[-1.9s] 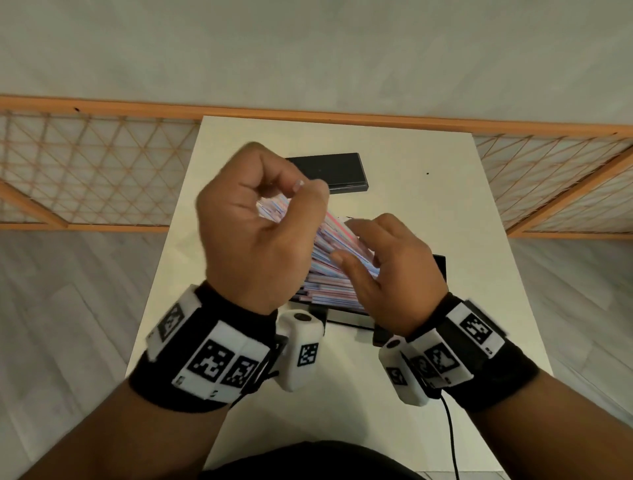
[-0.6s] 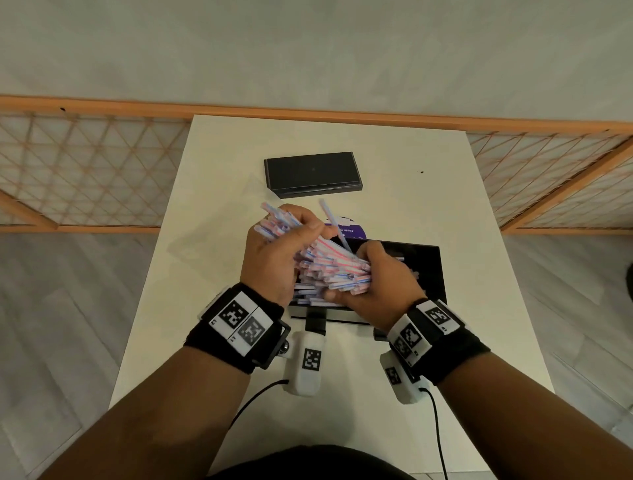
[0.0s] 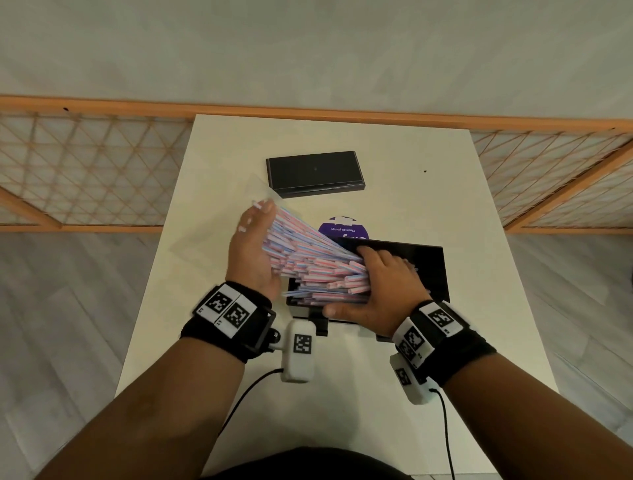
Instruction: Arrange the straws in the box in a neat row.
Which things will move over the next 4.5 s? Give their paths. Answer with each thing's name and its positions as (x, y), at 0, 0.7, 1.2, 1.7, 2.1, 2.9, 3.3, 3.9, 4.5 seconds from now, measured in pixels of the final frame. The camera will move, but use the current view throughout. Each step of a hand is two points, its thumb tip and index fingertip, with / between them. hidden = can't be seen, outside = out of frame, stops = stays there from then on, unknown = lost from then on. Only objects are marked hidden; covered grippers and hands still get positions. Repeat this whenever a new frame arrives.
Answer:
bunch of pink and blue striped straws: (316, 260) (324, 264) (334, 263) (335, 263) (334, 262) (335, 263) (334, 261) (335, 260) (338, 265)
left hand: (280, 204)/(277, 206) (276, 213)/(273, 208) (276, 215)/(286, 225) (281, 212)/(284, 224) (276, 216)/(282, 228) (291, 216)/(305, 228) (264, 212)/(269, 229) (279, 219)/(289, 230) (300, 230)/(299, 229)
right hand: (326, 307)/(355, 251) (329, 293)/(360, 250) (347, 319)/(357, 286) (343, 327)/(351, 289) (331, 321)/(344, 283) (320, 319)/(333, 271) (310, 319)/(327, 276) (304, 314)/(328, 275) (346, 329)/(350, 294)

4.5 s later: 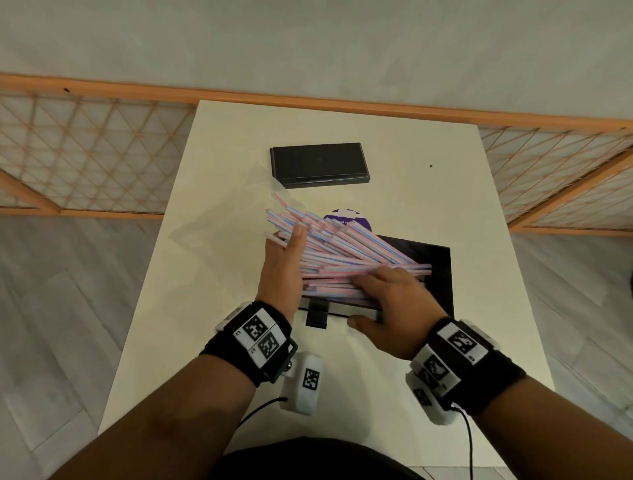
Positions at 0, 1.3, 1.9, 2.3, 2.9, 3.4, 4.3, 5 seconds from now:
bunch of pink and blue striped straws: (341, 257) (344, 260) (348, 262) (349, 264) (356, 263) (347, 253) (347, 251) (353, 257)
open black box: (373, 280) (373, 280) (373, 280) (377, 284) (383, 288) (387, 285) stops
left hand: (305, 220)/(303, 220) (319, 224)/(296, 228) (329, 240)/(298, 243) (330, 261)/(304, 276) (358, 281)/(358, 287) (368, 269)/(367, 262) (373, 237)/(365, 243) (366, 217)/(356, 242)
right hand: (347, 321)/(352, 287) (326, 321)/(349, 288) (328, 326)/(349, 278) (349, 321)/(352, 287) (407, 287)/(405, 287) (377, 294)/(376, 279) (369, 291)/(375, 256) (366, 276)/(365, 265)

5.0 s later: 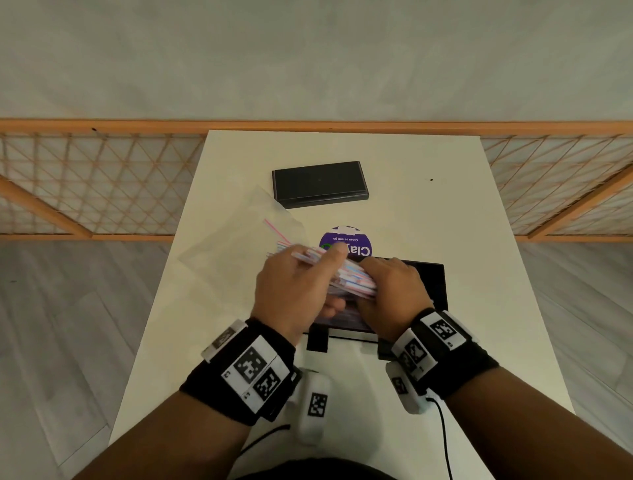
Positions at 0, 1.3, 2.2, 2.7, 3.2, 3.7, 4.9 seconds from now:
bunch of pink and blue striped straws: (338, 275) (343, 289) stops
left hand: (344, 237)/(338, 260) (298, 253)/(292, 278) (317, 253)/(321, 284) (292, 257)/(280, 259) (299, 242)/(296, 264) (301, 252)/(280, 261) (358, 327)/(337, 298)
right hand: (354, 293)/(355, 282) (311, 326)/(348, 278) (307, 314)/(319, 281) (310, 329)/(342, 281) (321, 336)/(345, 284) (309, 338)/(346, 286) (338, 350)/(344, 300)

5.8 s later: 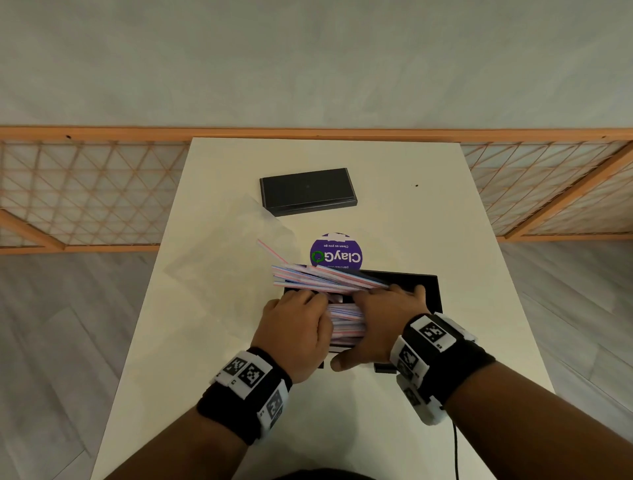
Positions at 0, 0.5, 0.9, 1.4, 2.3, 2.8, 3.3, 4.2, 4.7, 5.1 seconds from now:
bunch of pink and blue striped straws: (346, 304) (349, 305) (349, 307) (346, 306) (346, 311) (351, 311) (345, 311) (352, 317) (357, 316) (361, 318)
left hand: (326, 313)/(325, 316) (339, 318)/(334, 294) (334, 302)/(318, 307) (263, 238)/(268, 245) (333, 306)/(319, 307) (327, 308)/(330, 313) (300, 278)/(298, 273) (327, 299)/(315, 318) (287, 239)/(296, 255) (314, 263)/(286, 249)
right hand: (330, 370)/(351, 311) (333, 370)/(349, 302) (333, 367)/(351, 304) (332, 368)/(356, 303) (369, 317)/(367, 307) (375, 320)/(382, 300) (346, 322)/(356, 308) (327, 365)/(338, 297) (324, 356)/(342, 306) (316, 360)/(351, 302)

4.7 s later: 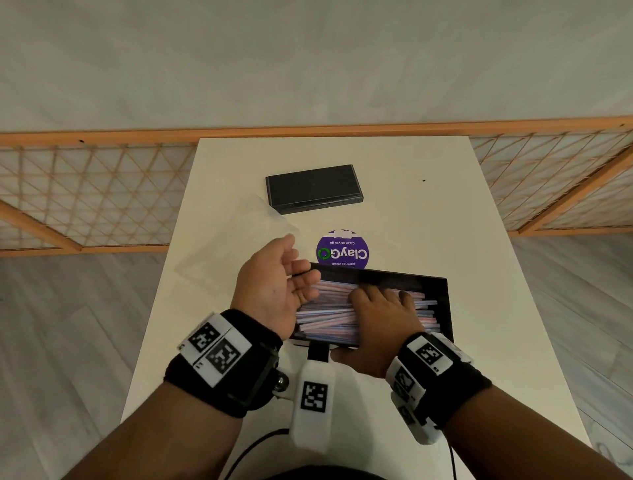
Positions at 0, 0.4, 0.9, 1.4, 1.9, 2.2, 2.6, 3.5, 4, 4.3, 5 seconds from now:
bunch of pink and blue striped straws: (362, 313) (366, 315) (366, 317) (364, 320) (366, 321) (365, 324) (364, 326) stops
open black box: (372, 310) (371, 310) (371, 311) (369, 314) (368, 314) (368, 316) (369, 319) stops
left hand: (291, 236)/(300, 252) (318, 259)/(290, 246) (314, 266)/(289, 240) (303, 270)/(305, 260) (357, 376)/(350, 305) (360, 370)/(356, 302) (360, 360)/(357, 310) (359, 363)/(346, 319) (354, 359)/(339, 315) (354, 362)/(338, 317) (354, 363)/(345, 321)
right hand: (329, 352)/(347, 302) (321, 356)/(356, 299) (331, 361)/(343, 300) (331, 364)/(358, 310) (349, 363)/(373, 294) (354, 368)/(363, 301) (356, 362)/(364, 313) (359, 366)/(366, 317) (363, 368)/(372, 325) (365, 369)/(373, 324) (366, 368)/(362, 323)

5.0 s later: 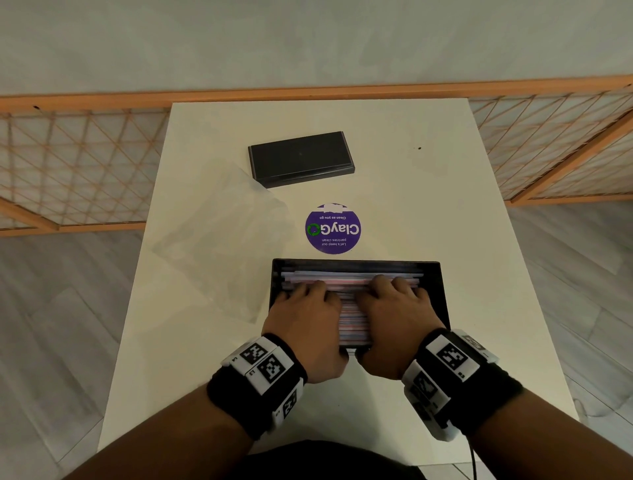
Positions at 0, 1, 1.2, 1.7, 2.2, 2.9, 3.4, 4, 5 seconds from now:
left hand: (346, 345)/(336, 301) (344, 346)/(336, 305) (344, 344)/(336, 309) (342, 341)/(334, 310) (344, 344)/(335, 318) (344, 340)/(339, 309) (342, 344)/(336, 319) (344, 340)/(340, 312) (344, 342)/(332, 327)
right hand: (357, 350)/(353, 303) (361, 349)/(360, 310) (360, 349)/(360, 314) (361, 349)/(360, 308) (362, 346)/(359, 319) (362, 350)/(359, 323) (361, 350)/(361, 325) (363, 350)/(358, 317) (360, 349)/(364, 333)

